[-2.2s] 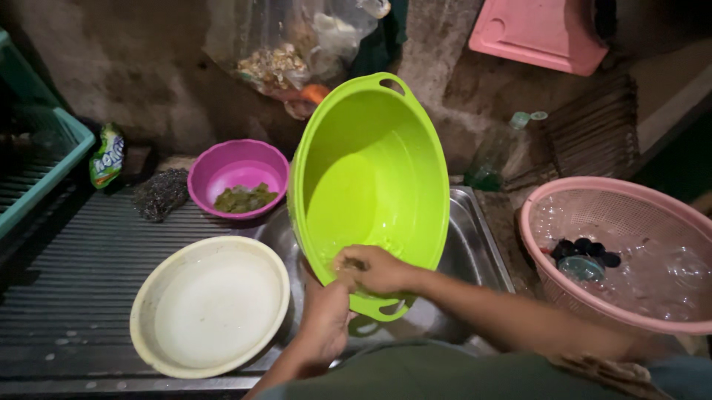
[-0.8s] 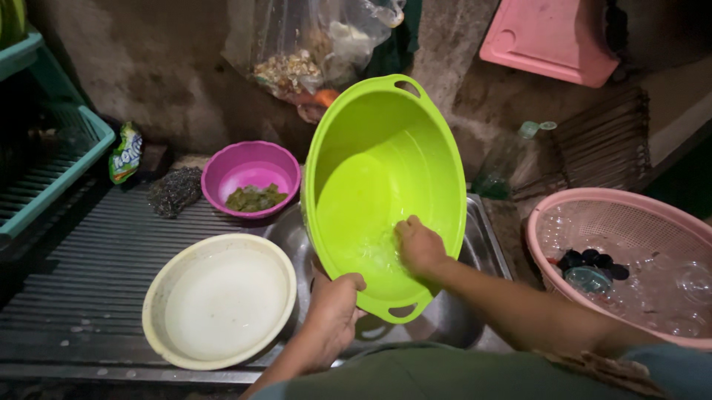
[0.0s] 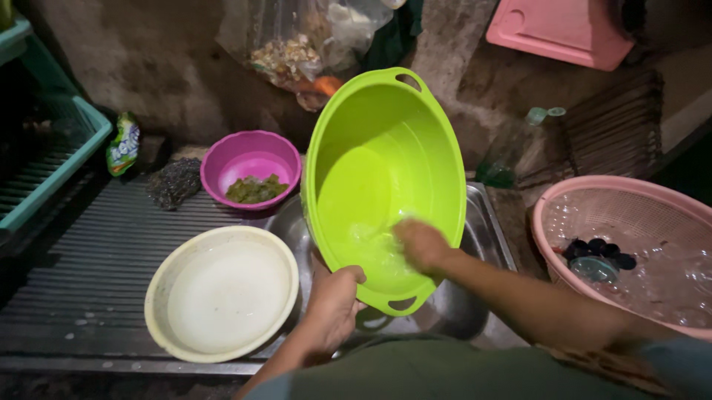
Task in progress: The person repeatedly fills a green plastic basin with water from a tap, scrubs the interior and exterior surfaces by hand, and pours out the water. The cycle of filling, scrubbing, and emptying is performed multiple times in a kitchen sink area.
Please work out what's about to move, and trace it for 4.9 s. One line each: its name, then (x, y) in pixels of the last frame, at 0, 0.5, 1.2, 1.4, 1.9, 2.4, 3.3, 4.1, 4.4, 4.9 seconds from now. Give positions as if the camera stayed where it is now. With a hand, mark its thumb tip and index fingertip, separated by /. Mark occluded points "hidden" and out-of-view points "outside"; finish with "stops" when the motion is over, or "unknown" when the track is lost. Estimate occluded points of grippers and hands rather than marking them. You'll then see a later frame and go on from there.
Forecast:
lime green plastic basin with handles: (384, 191) (384, 191) (387, 192) (388, 197) (391, 221) (384, 169) (372, 156) (387, 171) (387, 173) (381, 184)
left hand: (364, 275)/(340, 237) (364, 272)/(348, 235) (367, 270)/(339, 236) (363, 274)/(331, 237) (333, 268)/(333, 241) (305, 207)/(271, 193) (360, 254)/(359, 235) (363, 260)/(363, 241) (364, 257)/(361, 235) (363, 265)/(370, 246)
right hand: (394, 233)/(396, 235) (406, 241)/(398, 231) (373, 270)/(367, 263) (413, 242)/(409, 234) (447, 209)/(451, 211) (443, 216)/(438, 217) (422, 202)/(426, 196) (398, 231)/(396, 227) (394, 244)/(384, 239) (402, 228)/(400, 215)

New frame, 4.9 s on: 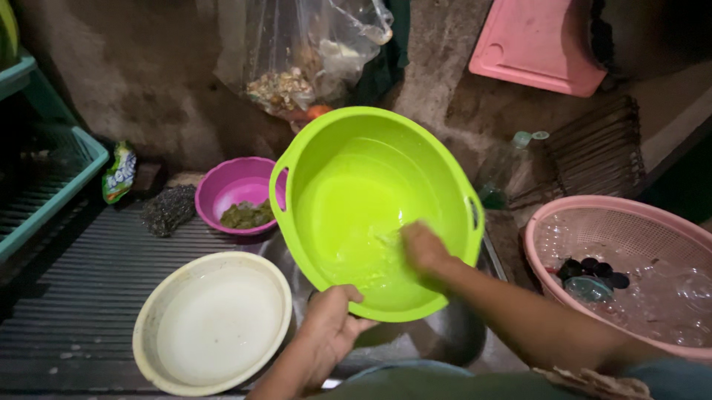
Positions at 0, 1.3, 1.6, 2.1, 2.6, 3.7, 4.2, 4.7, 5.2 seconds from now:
lime green plastic basin with handles: (376, 214) (425, 260) (397, 253) (374, 225) (368, 214) (245, 209) (283, 210) (316, 229) (336, 214)
cream plastic bowl: (212, 322) (212, 322) (212, 322) (212, 322) (212, 322) (277, 346) (368, 314) (414, 307) (411, 317)
left hand: (359, 295)/(367, 276) (384, 317)/(405, 304) (370, 309)/(382, 292) (348, 287)/(361, 276) (328, 255)/(335, 254) (273, 308)/(262, 282) (299, 301)/(292, 278) (309, 316)/(298, 294) (324, 306)/(286, 258)
right hand: (398, 257)/(396, 244) (381, 259)/(373, 249) (381, 299)/(370, 294) (458, 248)/(451, 259) (432, 257)/(421, 260) (303, 320)/(304, 333) (405, 310)/(400, 310) (439, 326)/(438, 336) (401, 273)/(388, 275)

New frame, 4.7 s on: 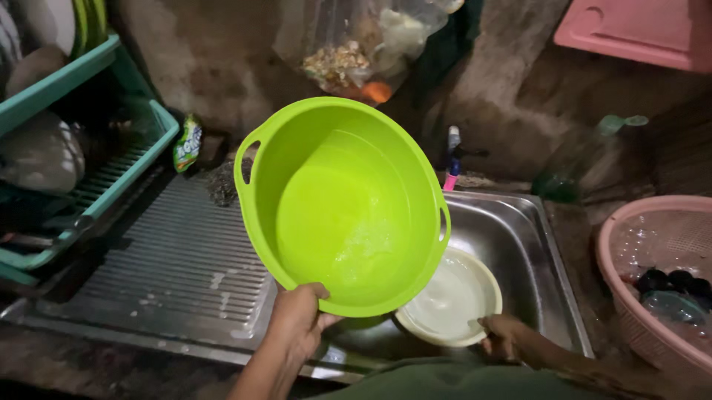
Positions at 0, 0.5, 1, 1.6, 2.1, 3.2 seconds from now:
lime green plastic basin with handles: (343, 208) (370, 193) (396, 173) (440, 203) (416, 262) (427, 285)
cream plastic bowl: (448, 296) (437, 307) (437, 307) (437, 307) hidden hidden
left hand: (326, 291)/(322, 268) (339, 285)/(310, 234) (337, 260)/(289, 206) (355, 294)/(357, 208) (347, 331)/(365, 251) (402, 318)/(405, 317)
right hand: (476, 319)/(474, 329) (437, 260)/(423, 260) (424, 248)/(408, 241) (528, 211)/(492, 218) (492, 256)/(474, 254) (480, 254)/(481, 259)

